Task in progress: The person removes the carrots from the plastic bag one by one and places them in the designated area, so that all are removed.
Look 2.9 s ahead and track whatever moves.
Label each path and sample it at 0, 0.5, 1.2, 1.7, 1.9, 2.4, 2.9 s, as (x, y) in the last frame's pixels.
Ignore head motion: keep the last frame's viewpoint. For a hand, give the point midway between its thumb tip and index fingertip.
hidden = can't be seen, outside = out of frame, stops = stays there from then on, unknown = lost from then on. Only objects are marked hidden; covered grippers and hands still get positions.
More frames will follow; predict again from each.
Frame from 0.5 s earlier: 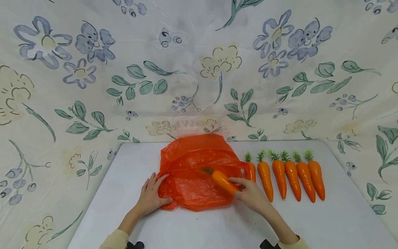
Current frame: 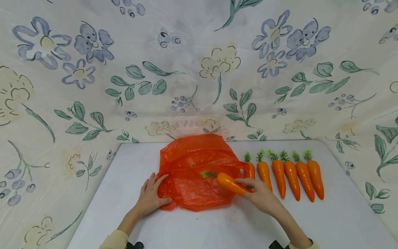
orange toy carrot with green leaves: (231, 184) (247, 173) (284, 155) (303, 157) (309, 160) (325, 166) (327, 175)
right hand: (227, 186) (244, 175) (280, 159) (299, 162) (305, 164) (320, 169) (322, 178)

